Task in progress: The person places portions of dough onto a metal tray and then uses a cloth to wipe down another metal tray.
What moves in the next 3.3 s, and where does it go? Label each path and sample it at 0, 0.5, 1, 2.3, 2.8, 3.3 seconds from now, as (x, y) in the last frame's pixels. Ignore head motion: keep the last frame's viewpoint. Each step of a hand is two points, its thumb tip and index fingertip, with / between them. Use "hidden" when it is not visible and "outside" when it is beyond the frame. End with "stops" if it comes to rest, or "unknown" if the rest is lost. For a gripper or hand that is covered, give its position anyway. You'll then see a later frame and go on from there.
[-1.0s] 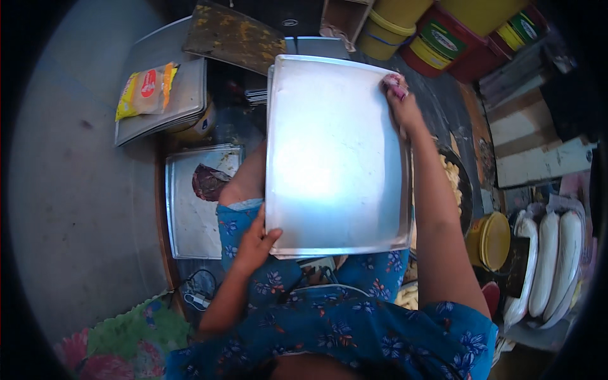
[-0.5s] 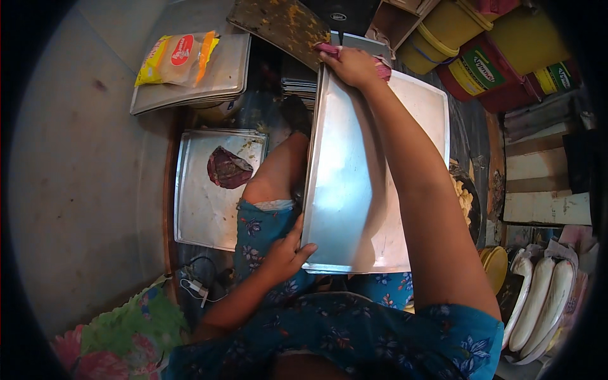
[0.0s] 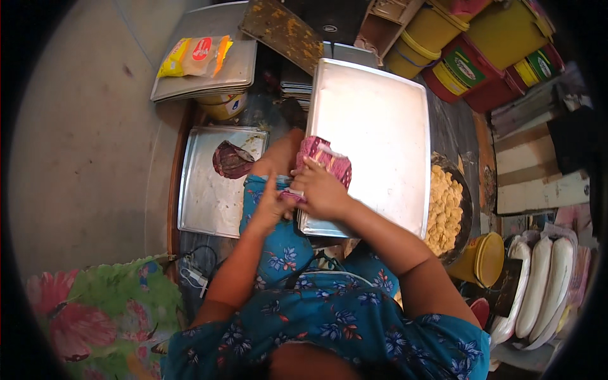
shiny rectangular metal tray: (368, 147) (375, 155) (378, 160) (376, 150) (366, 150) (401, 149)
pink patterned cloth: (323, 166) (361, 224) (440, 227) (245, 256) (283, 262) (293, 248)
left hand: (291, 193)/(282, 171) (306, 178)/(292, 145) (312, 175)/(297, 147) (232, 234)/(230, 213) (282, 239)/(271, 209) (329, 121)/(336, 98)
right hand: (298, 203)/(291, 188) (353, 251)/(345, 246) (460, 212)/(455, 205) (262, 227)/(254, 180) (401, 115)/(418, 104) (382, 249)/(365, 229)

